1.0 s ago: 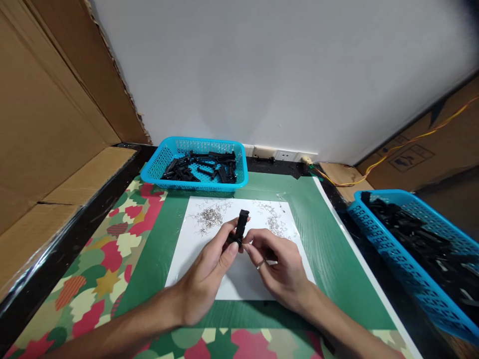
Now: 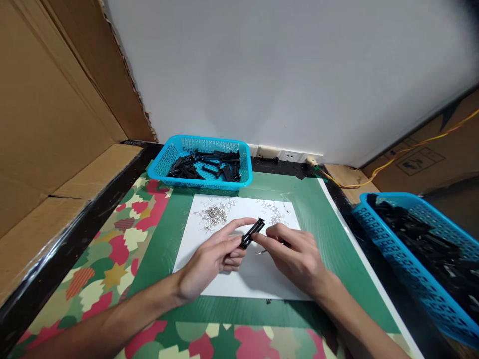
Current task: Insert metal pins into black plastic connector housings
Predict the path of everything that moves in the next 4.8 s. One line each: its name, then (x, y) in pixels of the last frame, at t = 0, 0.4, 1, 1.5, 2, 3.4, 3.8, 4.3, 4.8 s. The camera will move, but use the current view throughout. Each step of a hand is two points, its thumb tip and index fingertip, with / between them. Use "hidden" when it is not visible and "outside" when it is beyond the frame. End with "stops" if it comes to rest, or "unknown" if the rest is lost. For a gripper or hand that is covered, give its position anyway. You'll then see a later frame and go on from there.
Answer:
black plastic connector housing: (253, 232) (252, 232) (244, 236) (241, 237) (240, 237) (234, 215) (231, 209) (209, 197) (205, 199)
thin metal pick tool: (263, 252) (260, 241) (256, 224) (252, 211) (249, 214) hidden (270, 205) (240, 206) (239, 207)
left hand: (241, 234)/(253, 222) (244, 244)/(245, 233) (239, 241)/(240, 239) (238, 240)/(242, 240) (239, 243)/(242, 242) (229, 223)/(227, 218) (222, 212)/(222, 210) (205, 198)/(206, 197) (201, 197)/(203, 197)
right hand: (273, 236)/(255, 238) (270, 234)/(256, 237) (262, 228)/(249, 225) (244, 217)/(246, 229) (243, 221)/(247, 238) (290, 195)/(285, 200) (267, 207)/(265, 210) (238, 208)/(235, 208) (237, 213)/(237, 220)

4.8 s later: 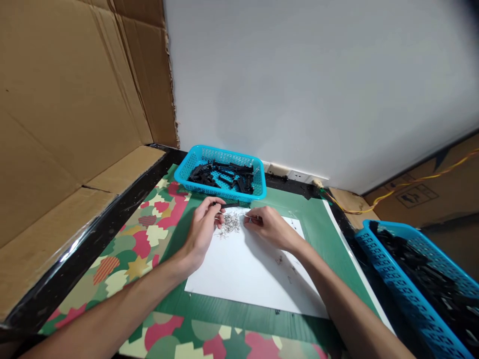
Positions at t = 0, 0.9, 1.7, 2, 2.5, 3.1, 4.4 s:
black plastic connector housing: (226, 206) (231, 209) (243, 218) (248, 224) (249, 224) (246, 243) (253, 246)
thin metal pick tool: (253, 217) (259, 217) (260, 248) (255, 250) (259, 247) hidden hidden
left hand: (224, 204)/(223, 204) (227, 208)/(228, 208) (242, 220)/(248, 220) (245, 225)/(253, 226) (244, 231)/(256, 229) (258, 243)/(263, 248) (255, 237)/(257, 245)
right hand: (250, 223)/(250, 230) (253, 218)/(254, 224) (259, 255)/(258, 255) (259, 253)/(255, 257) (260, 252)/(259, 252) (263, 242)/(261, 246) (260, 240)/(255, 241)

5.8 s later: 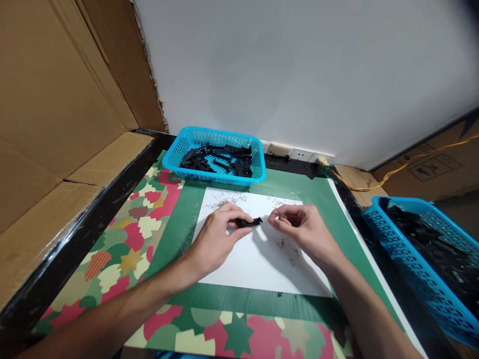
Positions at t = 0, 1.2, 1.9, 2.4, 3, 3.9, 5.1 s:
black plastic connector housing: (249, 222) (256, 228) (257, 226) (257, 223) (257, 224) (257, 248) (251, 224)
thin metal pick tool: hidden (267, 219) (280, 202) (278, 204) (281, 204) hidden hidden
left hand: (252, 228)/(255, 221) (250, 236)/(263, 229) (249, 232)/(261, 230) (247, 230)/(258, 233) (248, 231)/(258, 234) (261, 250)/(266, 242) (250, 231)/(257, 223)
right hand: (268, 218)/(270, 224) (268, 221)/(270, 230) (283, 203)/(275, 203) (272, 200)/(269, 206) (274, 199)/(271, 205) (233, 195)/(230, 195) (261, 210)/(264, 217)

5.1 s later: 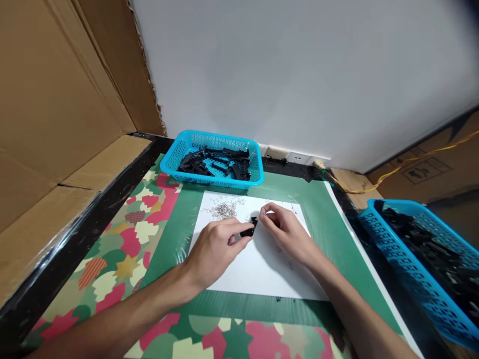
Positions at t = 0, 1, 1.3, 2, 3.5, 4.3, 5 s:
black plastic connector housing: (249, 228) (250, 230) (250, 230) (254, 227) (258, 223) hidden hidden
left hand: (249, 236)/(256, 227) (252, 239)/(257, 229) (251, 240)/(258, 229) (247, 239)/(259, 233) (247, 222)/(248, 211) (230, 165)/(230, 163) (224, 143)/(222, 149)
right hand: (260, 214)/(263, 221) (257, 218)/(259, 222) (263, 213)/(264, 223) (269, 204)/(265, 213) (282, 231)/(277, 231) (457, 269)/(460, 275) (275, 219)/(271, 221)

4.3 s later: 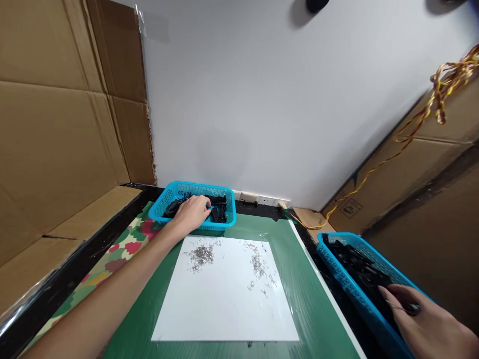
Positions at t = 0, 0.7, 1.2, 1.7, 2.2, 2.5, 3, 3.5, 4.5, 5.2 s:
black plastic connector housing: hidden (198, 194) (206, 238) (224, 255) (222, 252) (224, 251) (223, 253) (219, 250) (229, 276) (228, 273)
left hand: (209, 210)/(209, 209) (204, 194)/(202, 199) (208, 234)/(206, 239) (222, 256)/(221, 268) (223, 256)/(222, 267) (221, 253)/(222, 267) (223, 256)/(219, 269) (221, 256)/(221, 266) (236, 291)/(233, 275) (235, 276)/(232, 282)
right hand: (384, 291)/(389, 297) (243, 257)/(241, 259) (228, 256)/(225, 260) (232, 253)/(233, 260) (224, 260)/(220, 256) (226, 260)/(221, 255) (223, 264)/(221, 263) (225, 259)/(226, 264) (239, 266)/(238, 271) (236, 264)/(237, 270)

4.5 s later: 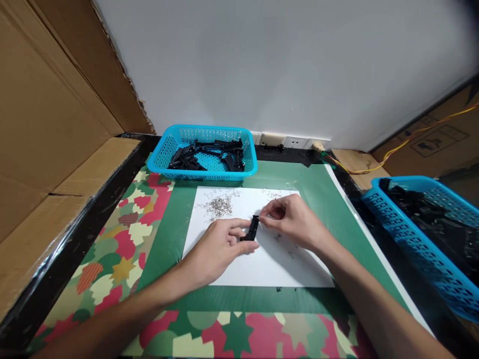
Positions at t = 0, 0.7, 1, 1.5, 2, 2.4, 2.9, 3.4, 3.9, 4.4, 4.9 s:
black plastic connector housing: (252, 228) (250, 226) (250, 227) (250, 226) (250, 224) (251, 225) (251, 224) (251, 224) (217, 185) (204, 182) (216, 193)
thin metal pick tool: hidden (263, 211) (263, 211) (267, 196) (266, 200) (266, 202) (266, 202) (267, 200) (275, 187) (247, 185) (252, 189)
left hand: (262, 246)/(256, 226) (260, 232)/(256, 234) (261, 233)/(254, 234) (258, 236)/(255, 232) (257, 237)/(252, 240) (254, 237)/(253, 238) (253, 234)/(253, 230) (255, 234)/(255, 233) (218, 191)/(222, 191) (208, 189)/(206, 187) (221, 197)/(216, 188)
right hand: (263, 218)/(262, 222) (259, 215)/(260, 220) (259, 216)/(262, 223) (268, 200)/(262, 206) (260, 199)/(258, 208) (259, 202)/(257, 210) (259, 203)/(256, 210) (263, 199)/(259, 210) (275, 190)/(269, 194) (243, 189)/(241, 192) (245, 193)/(246, 198)

